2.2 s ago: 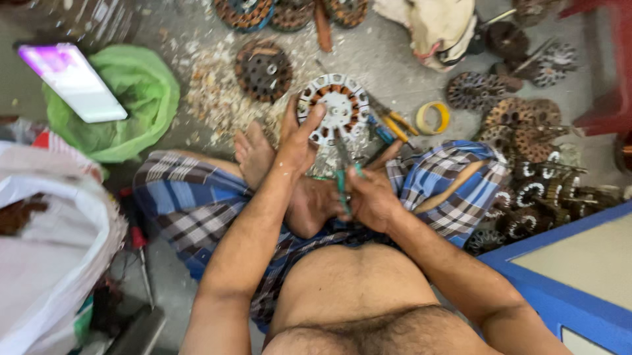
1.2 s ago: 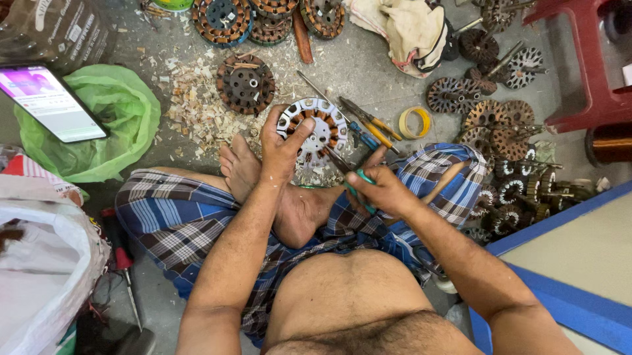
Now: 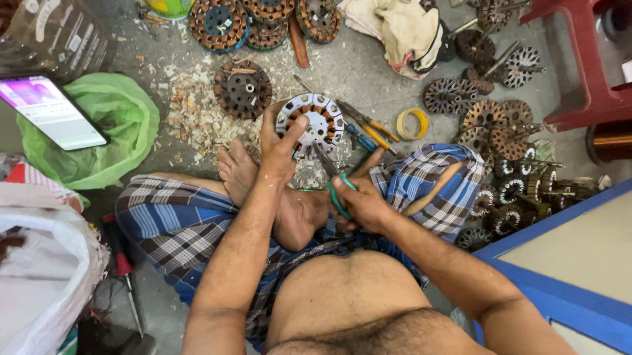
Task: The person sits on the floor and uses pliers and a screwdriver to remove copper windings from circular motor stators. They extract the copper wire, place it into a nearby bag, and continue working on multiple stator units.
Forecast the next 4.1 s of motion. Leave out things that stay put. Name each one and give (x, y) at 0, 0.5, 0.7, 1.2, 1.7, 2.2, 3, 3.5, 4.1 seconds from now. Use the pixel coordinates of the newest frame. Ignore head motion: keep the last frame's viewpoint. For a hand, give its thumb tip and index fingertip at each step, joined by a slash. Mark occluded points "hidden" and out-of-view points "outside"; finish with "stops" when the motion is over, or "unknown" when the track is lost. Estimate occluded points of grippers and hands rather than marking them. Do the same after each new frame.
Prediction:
white-faced motor stator with copper windings: (310, 125) (308, 131) (314, 136) (321, 134) (284, 131) (299, 123) (312, 117) (313, 125) (318, 130)
teal-handled pliers: (336, 177) (363, 170) (361, 168) (348, 188) (316, 183) (331, 188) (334, 171) (362, 172) (357, 169)
left hand: (302, 121)/(291, 103) (305, 122)/(293, 109) (315, 128)/(303, 114) (310, 124)/(306, 105) (284, 103)/(270, 90) (292, 116)/(280, 103) (303, 118)/(289, 102) (308, 117)/(292, 105) (316, 123)/(302, 113)
right hand: (339, 179)/(338, 201) (363, 177)/(359, 186) (360, 177)/(362, 184) (357, 182)/(353, 212) (321, 182)/(316, 199) (342, 192)/(327, 199) (331, 175)/(333, 193) (360, 178)/(360, 189) (354, 176)/(360, 187)

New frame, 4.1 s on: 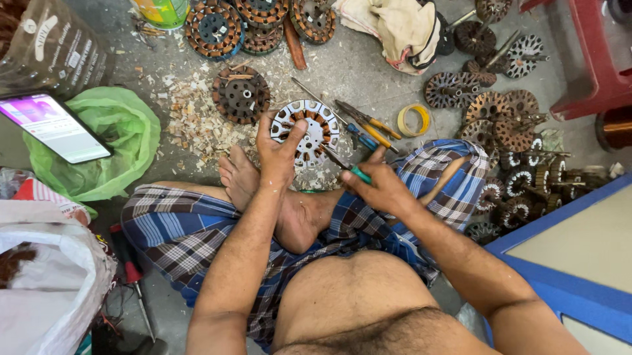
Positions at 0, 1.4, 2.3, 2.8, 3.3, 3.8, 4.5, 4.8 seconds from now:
teal-handled pliers: (350, 169) (329, 174) (345, 177) (339, 187) (334, 179) (346, 183) (341, 184) (343, 192)
left hand: (303, 125)/(288, 115) (289, 125)/(282, 112) (305, 125)/(293, 118) (294, 121)/(284, 111) (304, 123)/(292, 113) (294, 120)/(278, 111) (312, 129)/(299, 117) (301, 122)/(289, 112)
right hand: (346, 176)/(354, 186) (332, 179)/(330, 197) (337, 185)/(349, 210) (351, 189)/(334, 201) (332, 186)/(338, 206) (345, 187)/(339, 201) (351, 178)/(357, 206) (354, 197)/(342, 212)

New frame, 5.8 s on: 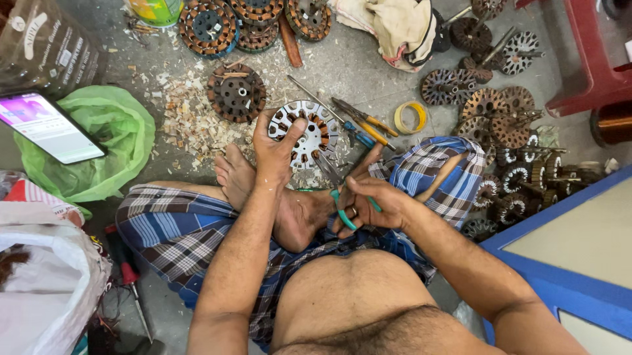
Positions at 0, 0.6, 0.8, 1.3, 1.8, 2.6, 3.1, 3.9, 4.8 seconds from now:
teal-handled pliers: (340, 188) (338, 179) (336, 182) (329, 178) (354, 170) (350, 169) (345, 186) (335, 180) (342, 170)
right hand: (353, 177)/(338, 200) (335, 187)/(346, 207) (337, 182)/(338, 203) (329, 182)/(332, 202) (353, 183)/(355, 192) (347, 177)/(355, 188) (358, 193)/(345, 206) (333, 185)/(338, 205) (339, 180)/(348, 192)

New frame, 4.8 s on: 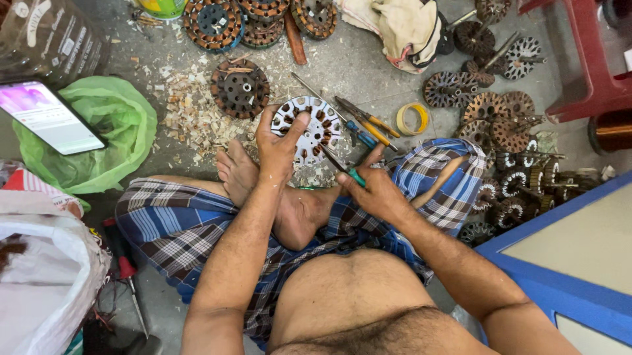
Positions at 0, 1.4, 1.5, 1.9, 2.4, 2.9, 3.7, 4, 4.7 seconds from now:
teal-handled pliers: (346, 170) (324, 185) (331, 189) (353, 175) (347, 173) (347, 189) (334, 177) (340, 185) (342, 181)
left hand: (305, 116)/(293, 110) (295, 118)/(283, 104) (292, 114)/(280, 103) (298, 114)/(287, 107) (303, 119)/(294, 108) (299, 116)/(291, 103) (304, 121)/(292, 101) (297, 116)/(284, 105) (308, 122)/(296, 106)
right hand: (343, 179)/(351, 191) (325, 189)/(322, 205) (332, 198)/(330, 208) (351, 181)/(346, 194) (343, 178)/(348, 199) (356, 202)/(339, 207) (334, 184)/(334, 199) (349, 186)/(334, 200) (343, 183)/(346, 203)

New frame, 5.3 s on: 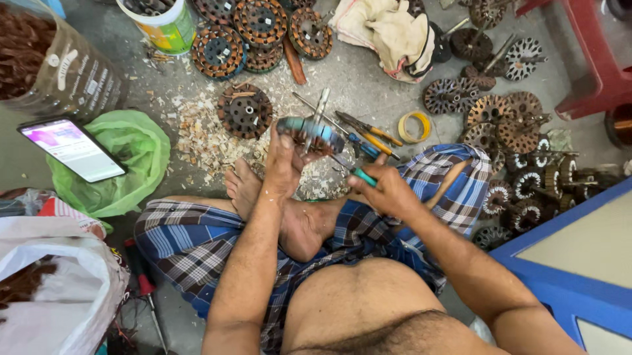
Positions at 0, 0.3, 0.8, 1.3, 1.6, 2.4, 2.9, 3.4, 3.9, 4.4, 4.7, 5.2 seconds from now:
white-faced motor stator with copper windings: (310, 134) (316, 130) (310, 140) (313, 147) (316, 150) (302, 141) (305, 144) (303, 147) (303, 146) (303, 138) stops
teal-handled pliers: (355, 172) (344, 179) (347, 181) (343, 180) (340, 188) (357, 161) (370, 131) (379, 119) stops
blue-handled screwdriver: (348, 134) (348, 134) (348, 134) (348, 134) (348, 134) (348, 134) (348, 134) (350, 144) (361, 121) (376, 119) (373, 116) (355, 100)
left hand: (284, 140)/(295, 118) (297, 136)/(289, 113) (300, 134)/(293, 117) (311, 139)/(299, 120) (315, 145)/(306, 123) (292, 145)/(281, 114) (301, 144)/(299, 121) (292, 144)/(298, 127) (298, 134)/(296, 129) (300, 134)/(298, 130) stops
right hand: (352, 180)/(359, 187) (344, 191)/(343, 207) (362, 189)/(354, 200) (361, 180)/(361, 201) (364, 189)/(366, 214) (358, 180)/(366, 170) (360, 147)/(367, 130) (365, 145)/(369, 140) (368, 132)/(375, 110) (386, 111)/(412, 73) (382, 109)/(405, 71) (349, 95)/(367, 55)

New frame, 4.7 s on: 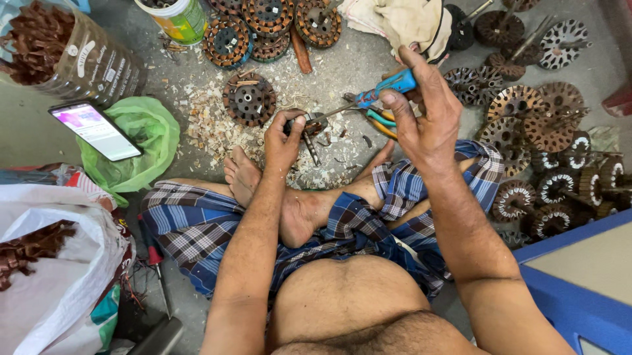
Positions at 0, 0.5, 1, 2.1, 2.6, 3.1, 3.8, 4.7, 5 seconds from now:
white-faced motor stator with copper windings: (307, 127) (310, 124) (306, 124) (305, 128) (304, 121) (304, 119) (315, 124) (309, 134) (297, 137)
blue-handled screwdriver: (359, 103) (345, 84) (350, 124) (375, 102) (380, 116) (365, 132) (320, 129) stops
copper wire coil: hidden hidden hidden hidden (305, 122) (309, 116) (326, 118) (346, 126) (334, 139)
left hand: (302, 119)/(301, 114) (303, 116)/(303, 113) (300, 114)/(296, 107) (303, 116)/(298, 116) (290, 108)/(292, 106) (293, 111)/(294, 103) (315, 121)/(313, 110) (315, 139)/(318, 125) (314, 153)/(309, 135)
right hand: (380, 94)/(404, 51) (345, 79)/(363, 35) (367, 133)/(397, 101) (373, 100)/(402, 67) (376, 127)/(407, 104) (365, 142)/(362, 135) (325, 124)/(327, 121) (344, 134)/(351, 115) (335, 145)/(337, 131)

